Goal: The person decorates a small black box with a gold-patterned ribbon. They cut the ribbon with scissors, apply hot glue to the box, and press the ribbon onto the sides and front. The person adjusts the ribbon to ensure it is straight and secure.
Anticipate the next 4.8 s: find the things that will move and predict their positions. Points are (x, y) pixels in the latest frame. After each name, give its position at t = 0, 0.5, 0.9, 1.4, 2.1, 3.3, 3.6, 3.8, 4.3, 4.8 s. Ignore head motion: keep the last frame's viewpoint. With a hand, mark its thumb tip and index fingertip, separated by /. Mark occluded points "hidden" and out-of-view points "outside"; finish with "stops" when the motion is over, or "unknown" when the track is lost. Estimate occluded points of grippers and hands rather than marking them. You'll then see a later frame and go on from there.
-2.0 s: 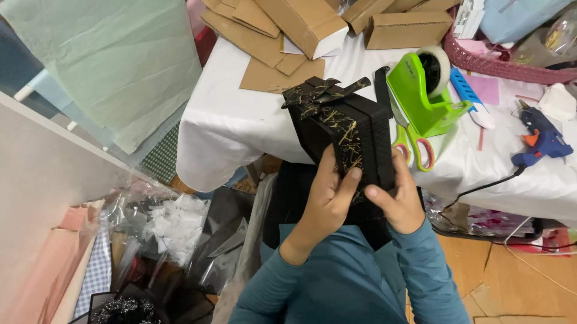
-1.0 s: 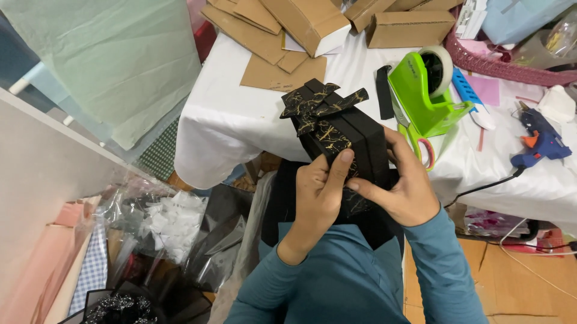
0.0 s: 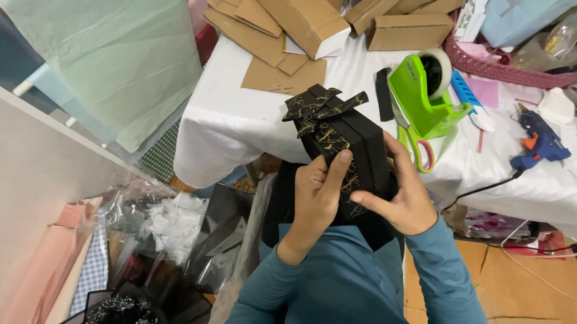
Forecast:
small black box with bow: (344, 144) (357, 145) (352, 147) (355, 172) (382, 168) (378, 230) (370, 221) (360, 185) (327, 130) (307, 102)
left hand: (344, 156)/(345, 185) (362, 162)/(354, 194) (350, 160)/(349, 188) (330, 150)/(331, 178) (344, 263)/(378, 222) (380, 193)/(388, 173) (350, 169)/(354, 140) (291, 163)/(298, 130) (302, 176)/(285, 138) (332, 138)/(283, 130)
right hand: (351, 198)/(378, 131) (361, 197)/(394, 126) (357, 201)/(382, 138) (370, 209)/(394, 151) (423, 189)/(416, 173) (418, 167)/(398, 149) (410, 162)/(396, 149) (407, 158)/(395, 148) (382, 96)/(364, 95) (379, 117)/(373, 110)

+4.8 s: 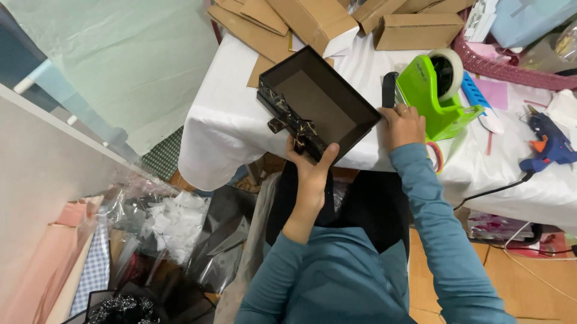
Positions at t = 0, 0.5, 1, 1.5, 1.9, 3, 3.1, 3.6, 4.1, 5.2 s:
black and gold ribbon strip: (389, 92) (397, 157) (366, 162) (365, 137) (360, 134) (352, 136) (351, 136) (351, 137) (351, 137) (358, 194)
left hand: (343, 142)/(291, 133) (313, 145)/(267, 143) (365, 180)/(349, 164) (351, 157)/(340, 159) (342, 154)/(333, 161) (326, 156)/(323, 160) (326, 156)/(322, 159) (326, 157)/(322, 158) (326, 156)/(323, 156) (359, 194)/(365, 201)
right hand: (386, 120)/(380, 112) (421, 129)/(408, 134) (384, 136)/(374, 141) (378, 123)/(383, 110) (373, 115)/(376, 106) (369, 116)/(373, 109) (368, 116)/(372, 110) (367, 116)/(372, 112) (368, 116)/(375, 109) (419, 160)/(423, 155)

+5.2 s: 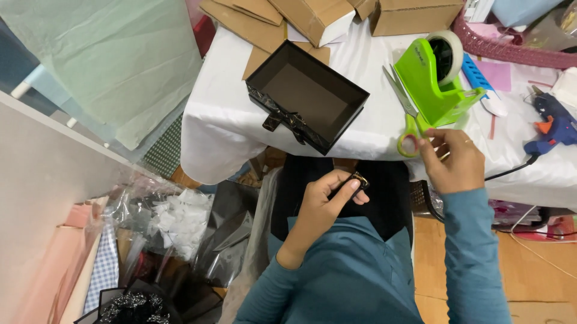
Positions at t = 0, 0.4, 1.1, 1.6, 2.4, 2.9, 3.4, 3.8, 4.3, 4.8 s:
black and gold ribbon strip: (353, 182) (343, 181) (328, 172) (336, 181) (341, 184) (339, 181) (337, 181) (337, 182) (335, 186) (337, 187)
green-handled scissors: (414, 118) (413, 120) (409, 210) (372, 210) (365, 204) stops
left hand: (357, 183)/(364, 190) (341, 175)/(356, 174) (330, 168)/(332, 182) (345, 179)/(347, 189) (347, 184)/(349, 190) (345, 181)/(347, 191) (343, 180)/(346, 189) (345, 178)/(346, 191) (347, 180)/(349, 188) (348, 182)/(351, 193)
right hand: (419, 146)/(423, 141) (409, 139)/(428, 130) (417, 249)/(409, 205) (378, 252)/(370, 207) (380, 248)/(360, 204) (378, 246)/(361, 204) stops

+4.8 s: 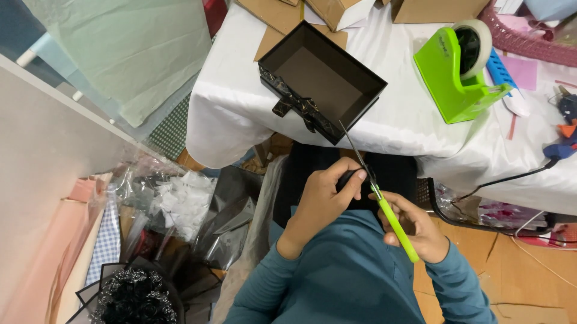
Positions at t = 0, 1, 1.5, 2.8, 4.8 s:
black and gold ribbon strip: (350, 176) (352, 181) (350, 183) (348, 185) (336, 142)
green-handled scissors: (379, 196) (379, 197) (379, 196) (378, 199) (422, 110)
left hand: (362, 172)/(364, 183) (366, 179)/(367, 188) (364, 175)/(364, 190) (366, 179)/(365, 195) (336, 139)/(343, 133)

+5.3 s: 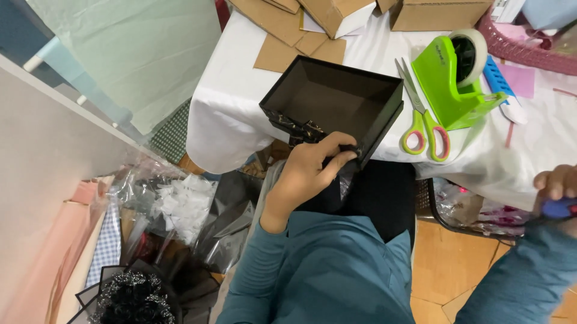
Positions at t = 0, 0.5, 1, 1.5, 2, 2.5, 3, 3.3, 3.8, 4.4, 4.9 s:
small black box with bow: (331, 108) (333, 116) (331, 115) (332, 115) (326, 111) (330, 104) (327, 91) stops
black and gold ribbon strip: (347, 151) (349, 166) (347, 164) (347, 163) (344, 161) (355, 157) (354, 143) (355, 142) (318, 168) (367, 189) (421, 199)
blue hot glue gun: (561, 208) (434, 202) (425, 195) (426, 196) (418, 198) outside (549, 123) (544, 125) (547, 126) stops
left hand: (350, 156)/(354, 147) (350, 169)/(353, 158) (351, 167)/(357, 159) (350, 167)/(356, 158) (350, 165)/(353, 156) (359, 154)/(363, 148) (355, 140)/(357, 136) (354, 142)/(359, 130) (319, 139)/(336, 124) (363, 174)/(372, 146) (349, 143)/(368, 122)
right hand: outside/(568, 186) (415, 219)/(410, 199) (400, 209)/(403, 209) (402, 212)/(407, 212) (409, 212)/(414, 214) (552, 152)/(556, 157) (544, 146)/(567, 120) (545, 153)/(561, 121) (551, 133)/(568, 96) (372, 193)/(374, 179) (420, 184)/(425, 178)

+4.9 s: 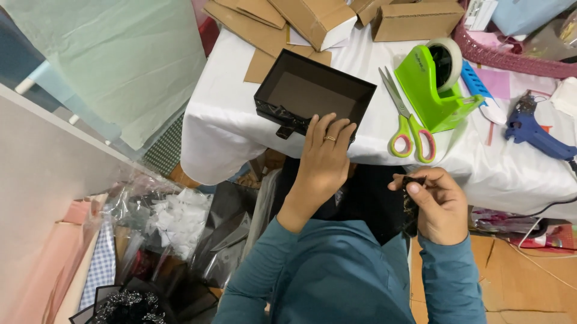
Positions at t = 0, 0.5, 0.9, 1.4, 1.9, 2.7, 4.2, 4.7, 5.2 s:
small black box with bow: (315, 97) (319, 106) (349, 174) (344, 218) (338, 222) stops
black and gold ribbon strip: (410, 198) (410, 187) (445, 194) (363, 211) (348, 214) stops
left hand: (339, 148)/(355, 127) (347, 150)/(349, 145) (344, 204)/(348, 194) (335, 213)/(337, 215) (340, 218)/(345, 216) (346, 214)/(339, 215) (335, 195)/(342, 209) stops
right hand: (409, 184)/(413, 178) (409, 186)/(417, 177) (453, 195)/(454, 175) (371, 209)/(371, 200) (357, 215)/(353, 199) (354, 212)/(349, 197) (349, 212)/(346, 196) (343, 216)/(345, 200) (345, 209)/(346, 201)

